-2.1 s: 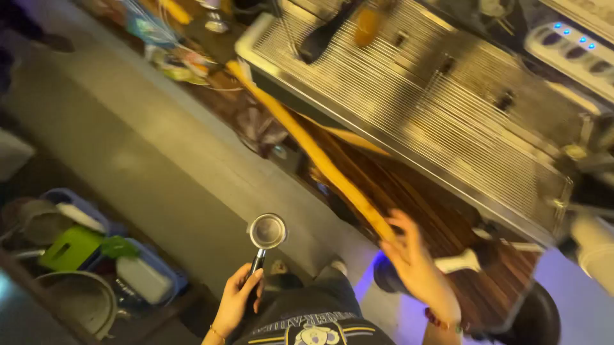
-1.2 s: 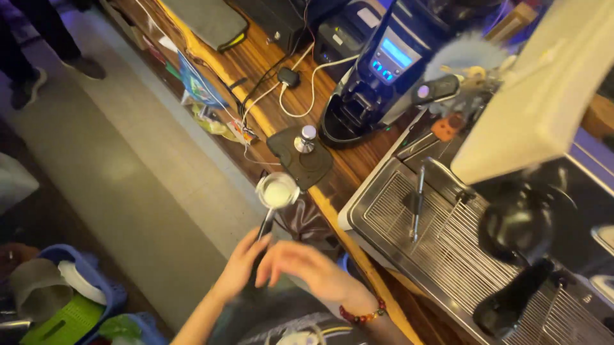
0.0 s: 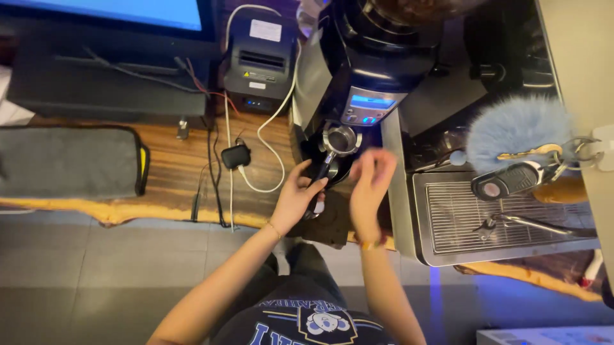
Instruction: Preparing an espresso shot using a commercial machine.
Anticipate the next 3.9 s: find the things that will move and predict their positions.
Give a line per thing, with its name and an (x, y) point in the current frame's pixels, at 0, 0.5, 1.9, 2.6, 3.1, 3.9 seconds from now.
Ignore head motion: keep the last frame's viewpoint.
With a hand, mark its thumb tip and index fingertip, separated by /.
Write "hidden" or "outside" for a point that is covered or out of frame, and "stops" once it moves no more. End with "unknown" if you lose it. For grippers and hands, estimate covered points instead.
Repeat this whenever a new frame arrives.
left hand: (324, 179)/(317, 166) (322, 183)/(322, 180) (320, 180)/(319, 192) stops
right hand: (366, 156)/(370, 157) (298, 216)/(315, 191) (303, 212)/(318, 185) (303, 213)/(317, 187) (303, 215)/(316, 187) (302, 219)/(321, 188)

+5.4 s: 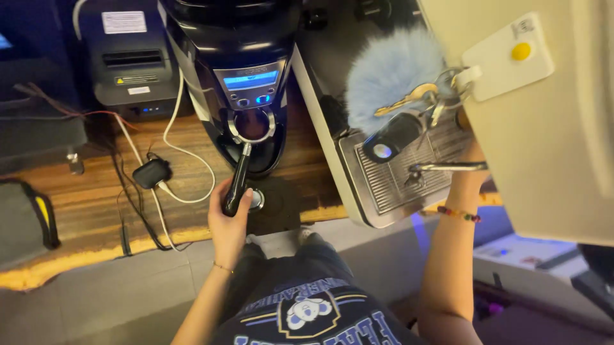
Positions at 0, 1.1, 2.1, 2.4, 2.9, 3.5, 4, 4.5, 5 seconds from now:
steel portafilter with black handle: (248, 143) (262, 156) (250, 149) (251, 152) (247, 156) (251, 151) stops
left hand: (243, 188)/(235, 178) (253, 188)/(260, 202) (240, 177)/(254, 193) stops
right hand: (482, 120)/(490, 117) (256, 223)/(255, 198) (256, 185)/(262, 208) (257, 185)/(260, 201) (254, 185)/(254, 204) (257, 184)/(259, 208) (258, 182)/(263, 203) (258, 183)/(259, 202) (260, 181)/(262, 199)

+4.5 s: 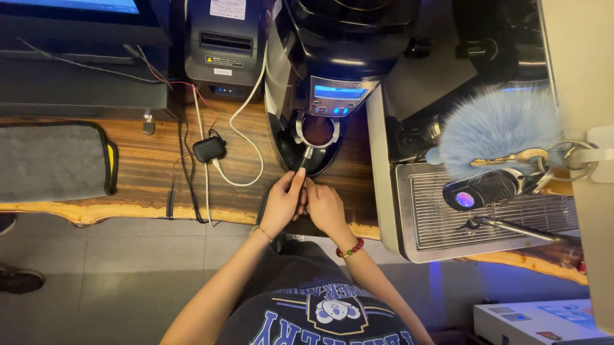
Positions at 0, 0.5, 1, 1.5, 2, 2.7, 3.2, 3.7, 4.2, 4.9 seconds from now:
steel portafilter with black handle: (311, 148) (311, 147) (311, 146) (311, 143) (275, 209) (259, 245) (256, 238) (258, 235) (255, 232) (257, 229)
shiny metal coffee tamper: hidden hidden hidden hidden (310, 201) (290, 209) (254, 227) (248, 225) (289, 195) (241, 186)
left hand: (301, 171)/(304, 189) (303, 172)/(305, 190) (302, 168)/(306, 187) (301, 169)/(305, 189) (266, 234)/(267, 254) (252, 268)/(253, 290) (248, 260)/(251, 282) (250, 261)/(254, 274) (247, 256)/(254, 275) (251, 254)/(255, 274)
right hand: (309, 180)/(304, 198) (312, 178)/(306, 195) (309, 177)/(306, 202) (310, 179)/(307, 199) (299, 185)/(300, 196) (291, 181)/(298, 207) (247, 204)/(259, 228) (240, 199)/(253, 226) (301, 173)/(302, 197) (236, 184)/(251, 202)

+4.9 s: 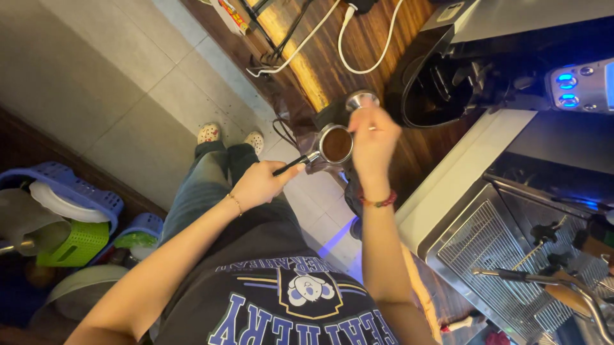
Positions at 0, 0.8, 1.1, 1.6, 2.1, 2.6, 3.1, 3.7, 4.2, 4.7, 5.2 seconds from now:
steel portafilter with black handle: (320, 152) (320, 151) (318, 152) (320, 155) (322, 156) (319, 156) (322, 158) (320, 156) (325, 153) (317, 143) (313, 141)
shiny metal coffee tamper: (365, 109) (369, 161) (354, 162) (340, 147) (341, 144) (339, 145) (344, 150) (337, 141) (344, 139) (352, 139) (363, 121)
left hand: (301, 171)/(283, 188) (298, 168)/(282, 184) (298, 168)/(283, 183) (300, 169)/(286, 180) (301, 168)/(282, 186) (300, 171)/(282, 189) (302, 168)/(284, 186) (299, 170)/(288, 177) (304, 170)/(287, 180) (297, 158)/(282, 173) (295, 154)/(273, 174)
right hand: (366, 104)/(356, 130) (404, 161)/(381, 171) (385, 140)/(367, 167) (354, 122)/(344, 152) (352, 168)/(353, 138) (343, 164)/(354, 136) (342, 153)/(359, 145) (336, 125)/(341, 151) (347, 126)/(346, 150) (365, 125)/(364, 156) (382, 109)/(370, 135)

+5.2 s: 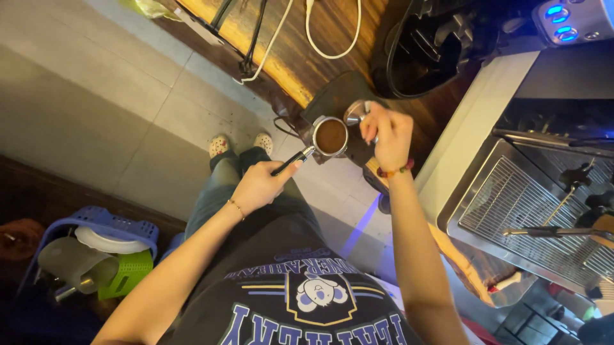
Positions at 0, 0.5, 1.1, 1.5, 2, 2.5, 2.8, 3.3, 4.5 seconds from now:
shiny metal coffee tamper: (362, 118) (313, 162) (369, 143) (338, 141) (338, 142) (340, 141) (336, 135) (336, 138) (382, 130)
left hand: (298, 165)/(280, 188) (293, 168)/(283, 184) (299, 167)/(282, 187) (300, 169)/(284, 183) (302, 166)/(286, 185) (302, 166)/(289, 183) (302, 165)/(287, 181) (302, 166)/(289, 179) (300, 156)/(287, 172)
right hand: (380, 102)/(372, 131) (328, 147)/(328, 178) (389, 127)/(373, 154) (337, 112)/(340, 148) (352, 165)/(344, 137) (342, 146)/(367, 139) (334, 156)/(344, 126) (326, 112)/(341, 145) (422, 115)/(396, 135)

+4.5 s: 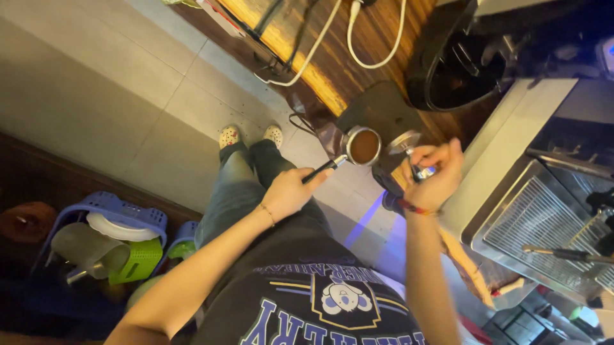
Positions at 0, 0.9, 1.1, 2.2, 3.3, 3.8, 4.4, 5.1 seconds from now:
steel portafilter with black handle: (347, 156) (347, 154) (344, 155) (345, 157) (349, 160) (348, 156) (324, 185) (539, 285)
shiny metal coffee tamper: (413, 156) (351, 176) (399, 172) (374, 153) (367, 153) (370, 150) (356, 102) (356, 102)
left hand: (329, 175)/(314, 187) (327, 173)/(311, 190) (327, 172)/(307, 192) (327, 174)/(311, 186) (329, 177)/(313, 186) (327, 177)/(314, 183) (300, 202)/(279, 218) (516, 283)/(499, 273)
right hand: (454, 146)/(426, 162) (394, 152)/(376, 176) (436, 172)/(405, 182) (378, 160)/(384, 142) (369, 134)/(377, 170) (400, 122)/(381, 155) (422, 200)/(434, 180) (516, 292)/(510, 275)

